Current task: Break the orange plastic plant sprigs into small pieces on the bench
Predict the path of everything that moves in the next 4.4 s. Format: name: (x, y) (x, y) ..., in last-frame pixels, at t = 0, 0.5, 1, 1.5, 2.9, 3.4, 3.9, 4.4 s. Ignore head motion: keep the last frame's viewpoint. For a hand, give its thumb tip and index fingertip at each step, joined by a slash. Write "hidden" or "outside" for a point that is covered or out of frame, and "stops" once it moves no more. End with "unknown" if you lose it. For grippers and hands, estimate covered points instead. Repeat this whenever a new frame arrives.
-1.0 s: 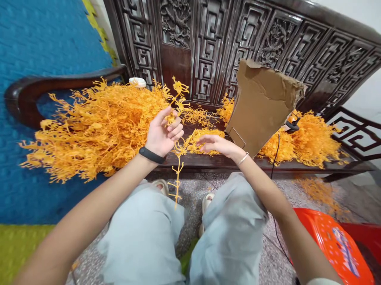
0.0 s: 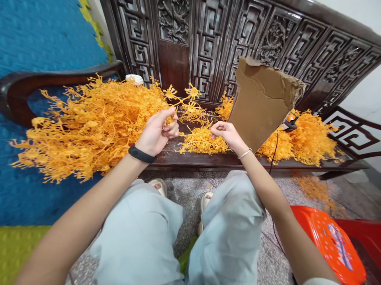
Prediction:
orange plastic plant sprig: (179, 115) (179, 122) (175, 151) (174, 152) (185, 151) (185, 153) (183, 158) (194, 171)
left hand: (175, 109)/(175, 118) (177, 105)/(178, 118) (196, 134)/(195, 134) (198, 139)/(189, 146) (205, 138)/(205, 139) (203, 137)/(201, 144) (199, 143)/(187, 148) unknown
right hand: (209, 130)/(213, 131) (227, 122)/(229, 124) (224, 135)/(222, 134) (222, 133)/(221, 129) (208, 133)/(209, 129) (209, 133)/(210, 132) (209, 141)/(208, 137) (226, 161)/(217, 160)

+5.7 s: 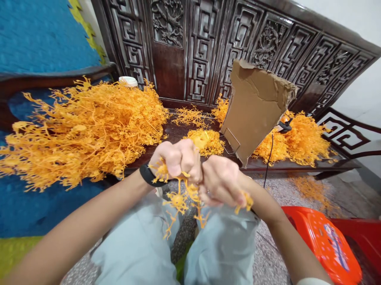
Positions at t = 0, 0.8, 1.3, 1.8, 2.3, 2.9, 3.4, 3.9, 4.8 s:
orange plastic plant sprig: (182, 192) (179, 163) (174, 162) (168, 166) (167, 168) (168, 167) (173, 164) (176, 160) (164, 162)
left hand: (191, 157)/(172, 163) (185, 126)/(177, 135) (183, 127)/(174, 135) (197, 154)/(181, 158) (194, 160)/(182, 163) (196, 159)/(182, 164) (189, 152)/(173, 159) (184, 131)/(165, 145) (160, 111)/(145, 139)

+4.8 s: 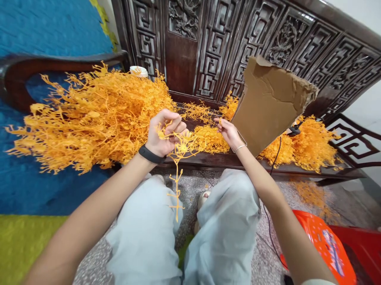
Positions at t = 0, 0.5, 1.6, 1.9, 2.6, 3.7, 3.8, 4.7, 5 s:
orange plastic plant sprig: (177, 154) (178, 154) (185, 158) (189, 156) (190, 152) (198, 159) (195, 160) (190, 155) (191, 155)
small orange plastic piece: hidden hidden hidden hidden hidden (230, 130) (224, 121) hidden hidden
left hand: (179, 104)/(161, 130) (181, 110)/(163, 131) (210, 133)/(205, 143) (209, 131)/(198, 146) (205, 129)/(192, 141) (189, 107)/(172, 132) (196, 111)/(177, 134) (198, 121)/(201, 132) (195, 124)/(205, 129)
right hand: (220, 120)/(216, 121) (223, 134)/(223, 132) (205, 137)/(209, 137) (207, 138)/(210, 141) (205, 136)/(206, 136) (221, 127)/(217, 133) (221, 118)/(214, 126) (219, 131)/(218, 127) (218, 130)/(219, 124)

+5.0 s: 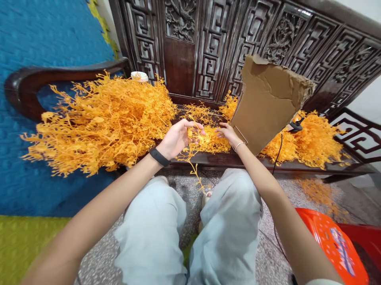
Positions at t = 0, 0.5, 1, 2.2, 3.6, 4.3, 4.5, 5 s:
orange plastic plant sprig: (190, 154) (191, 154) (187, 153) (186, 159) (182, 160) (181, 158) (182, 157) (184, 154)
left hand: (194, 124)/(203, 129) (191, 116)/(205, 120) (201, 124)/(199, 129) (202, 127)/(187, 137) (191, 117)/(189, 133) (188, 117)/(188, 130) (189, 117)/(189, 129) (188, 115)/(190, 127)
right hand: (218, 129)/(219, 123) (204, 129)/(207, 127) (200, 133)/(200, 132) (205, 136)/(205, 133) (222, 131)/(224, 131) (220, 125)/(220, 126) (219, 123)/(218, 123) (208, 125)/(207, 132)

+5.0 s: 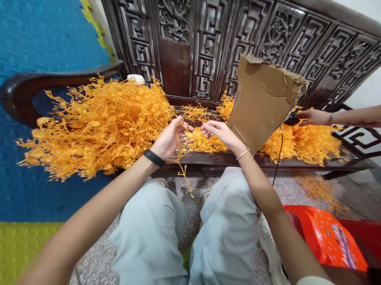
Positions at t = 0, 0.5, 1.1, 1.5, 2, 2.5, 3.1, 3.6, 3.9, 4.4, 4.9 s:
orange plastic plant sprig: (180, 155) (181, 155) (188, 159) (186, 160) (185, 162) (183, 163) (177, 164) (179, 166) (179, 167) (171, 160) (177, 157)
left hand: (182, 116)/(186, 128) (189, 117)/(190, 130) (186, 112)/(180, 134) (188, 120)/(175, 138) (188, 115)/(171, 141) (187, 111)/(172, 140) (183, 108)/(176, 134) (184, 108)/(173, 135) (181, 107)/(168, 136) (163, 106)/(169, 130) (182, 120)/(187, 128)
right hand: (203, 125)/(202, 132) (198, 132)/(201, 134) (197, 134)/(200, 135) (198, 138)/(197, 140) (203, 140)/(200, 142) (203, 137)/(200, 139) (202, 130)/(201, 136) (202, 132)/(201, 137) (206, 133)/(207, 136) (216, 116)/(218, 118) (219, 128)/(219, 128)

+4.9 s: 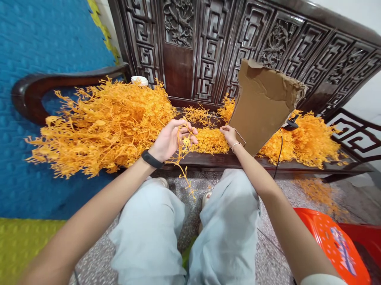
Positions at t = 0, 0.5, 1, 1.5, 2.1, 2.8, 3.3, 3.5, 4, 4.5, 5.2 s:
orange plastic plant sprig: (180, 157) (177, 158) (185, 155) (181, 148) (193, 159) (190, 156) (188, 171) (184, 168) (192, 172) (190, 159) (184, 159)
left hand: (186, 121)/(190, 129) (193, 126)/(199, 128) (191, 120)/(197, 120) (192, 124)/(192, 123) (199, 134)/(201, 130) (198, 132)/(194, 135) (203, 135)/(190, 149) (205, 131)/(186, 147) (202, 125)/(182, 143) (187, 109)/(182, 131) (188, 117)/(187, 130)
right hand: (220, 129)/(220, 129) (216, 124)/(216, 123) (193, 133)/(194, 143) (198, 130)/(198, 130) (192, 140)/(197, 140) (193, 138)/(199, 139) (196, 149)/(203, 149) (196, 150)/(201, 150) (203, 149)/(205, 148) (201, 128)/(199, 128) (218, 130)/(219, 129)

